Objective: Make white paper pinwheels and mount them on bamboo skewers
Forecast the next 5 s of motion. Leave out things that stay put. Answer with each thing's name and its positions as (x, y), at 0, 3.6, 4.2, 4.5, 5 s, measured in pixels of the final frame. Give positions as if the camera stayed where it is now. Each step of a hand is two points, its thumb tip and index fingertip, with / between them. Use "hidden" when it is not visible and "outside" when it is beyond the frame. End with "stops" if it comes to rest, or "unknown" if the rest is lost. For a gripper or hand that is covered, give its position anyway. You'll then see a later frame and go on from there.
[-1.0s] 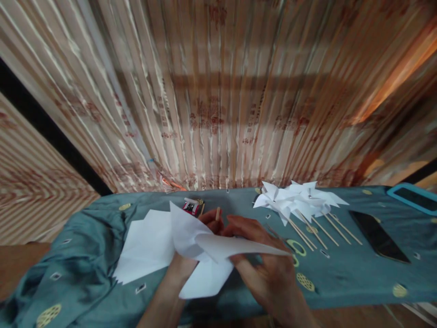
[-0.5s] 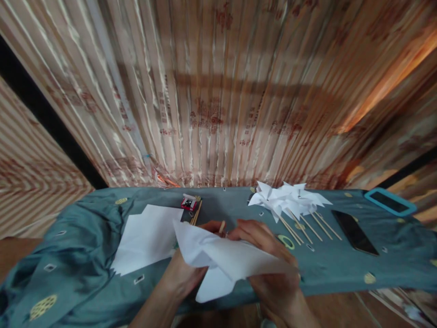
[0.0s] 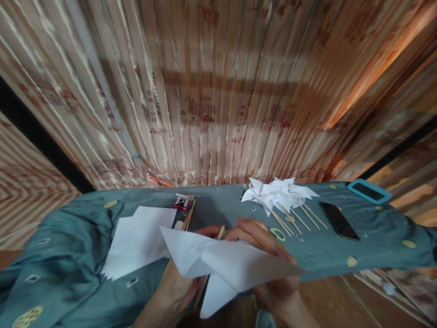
white paper pinwheel on a bamboo skewer: (215, 261) (218, 249) (219, 252) stops
left hand: (221, 244)/(219, 234) (219, 255)/(219, 254) (221, 257)/(218, 255) (224, 258)/(220, 256) (224, 261)/(221, 256)
right hand: (237, 254)/(235, 224) (221, 248)/(218, 243) (220, 251)/(217, 249) stops

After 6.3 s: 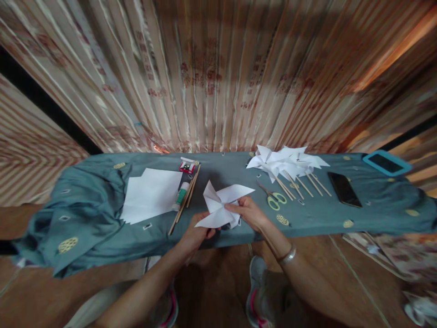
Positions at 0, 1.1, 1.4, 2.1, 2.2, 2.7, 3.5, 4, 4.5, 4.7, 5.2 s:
white paper pinwheel on a bamboo skewer: (223, 206) (216, 208) (215, 213) (215, 215) (215, 215) (218, 217) (216, 218) (217, 218) (216, 218) (216, 217) (216, 212)
left hand: (220, 218)/(220, 228) (223, 225)/(220, 229) (223, 230)/(227, 236) (223, 230)/(227, 239) (223, 230)/(227, 239) (225, 231)/(228, 241) (222, 229)/(228, 243) (220, 231)/(230, 246) (220, 230)/(229, 243) (221, 229)/(229, 243) (225, 229)/(233, 236)
right hand: (225, 207)/(222, 202) (215, 209)/(214, 207) (213, 215)/(215, 212) (216, 216)/(214, 212) (217, 216)/(214, 212) (220, 217)/(220, 213) (220, 217)/(220, 216) (220, 216)/(219, 216) (220, 216)/(220, 216) (221, 217)/(220, 216) (215, 213)/(216, 210)

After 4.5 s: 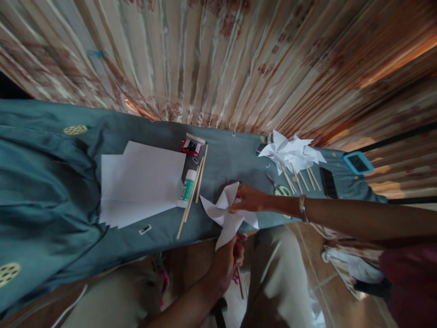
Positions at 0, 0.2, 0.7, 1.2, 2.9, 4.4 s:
white paper pinwheel on a bamboo skewer: (229, 212) (229, 211) (237, 211) (236, 187) (252, 172) (271, 175)
left hand: (241, 231)/(245, 241) (244, 232)/(246, 241) (255, 236)/(252, 236) (255, 209)/(251, 212) (245, 207)/(239, 200) (257, 213)/(255, 209)
right hand: (232, 209)/(230, 209) (232, 210)/(230, 208) (238, 214)/(232, 206) (263, 183)/(258, 175) (274, 190)/(272, 174) (292, 208)/(280, 195)

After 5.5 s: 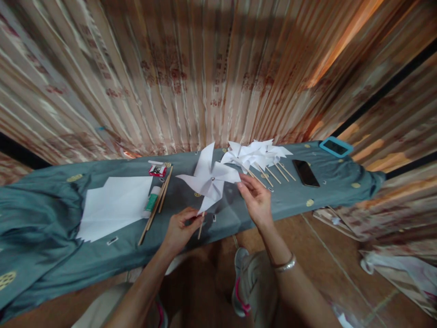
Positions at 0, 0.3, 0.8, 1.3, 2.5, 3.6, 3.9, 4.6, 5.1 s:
white paper pinwheel on a bamboo skewer: (212, 179) (209, 180) (202, 179) (206, 181) (199, 183) (219, 152) (234, 144) (229, 156) (228, 158)
left hand: (204, 218)/(207, 217) (203, 217)/(205, 213) (201, 216)/(204, 217) (202, 220)/(205, 216) (201, 217)/(203, 218) (204, 207)/(202, 199) (199, 210)/(198, 201) (196, 213)/(195, 205) (182, 211)/(184, 204)
right hand: (238, 184)/(237, 177) (231, 187)/(232, 187) (205, 206)/(205, 212) (231, 187)/(232, 178) (205, 205)/(206, 214) (223, 199)/(224, 202) (249, 178)/(248, 180) (249, 179)/(249, 179) (215, 186)/(214, 188)

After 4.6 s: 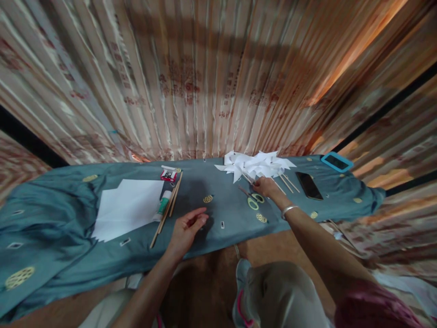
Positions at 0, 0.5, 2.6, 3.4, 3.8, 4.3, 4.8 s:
square sheet of white paper: (139, 201) (139, 201) hidden (208, 211) (210, 210) (206, 207) (202, 211)
left hand: (209, 217)/(207, 210) (196, 215)/(196, 208) (177, 223)/(171, 200) (212, 242)/(210, 217) (199, 234)/(211, 226) (197, 227)/(202, 222) (189, 226)/(195, 221)
right hand: (255, 187)/(256, 187) (225, 193)/(223, 195) unknown

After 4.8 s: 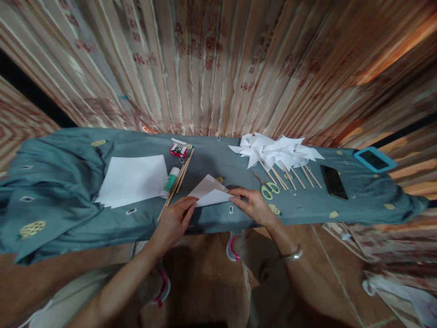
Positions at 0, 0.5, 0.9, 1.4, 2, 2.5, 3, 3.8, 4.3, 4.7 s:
left hand: (195, 206)/(201, 202) (206, 226)/(214, 208) (205, 226)/(209, 206) (206, 226)/(208, 207) (205, 227)/(208, 208) (211, 226)/(214, 206) (197, 231)/(201, 210) (195, 228)/(203, 208) (201, 225)/(209, 207) (210, 233)/(216, 213)
right hand: (230, 199)/(225, 196) (228, 190)/(225, 188) (227, 192)/(222, 188) (218, 199)/(215, 189) (218, 199)/(213, 187) (217, 199)/(212, 187) (216, 201)/(211, 188) (241, 199)/(234, 190) (238, 207)/(231, 199) (224, 203)/(221, 200)

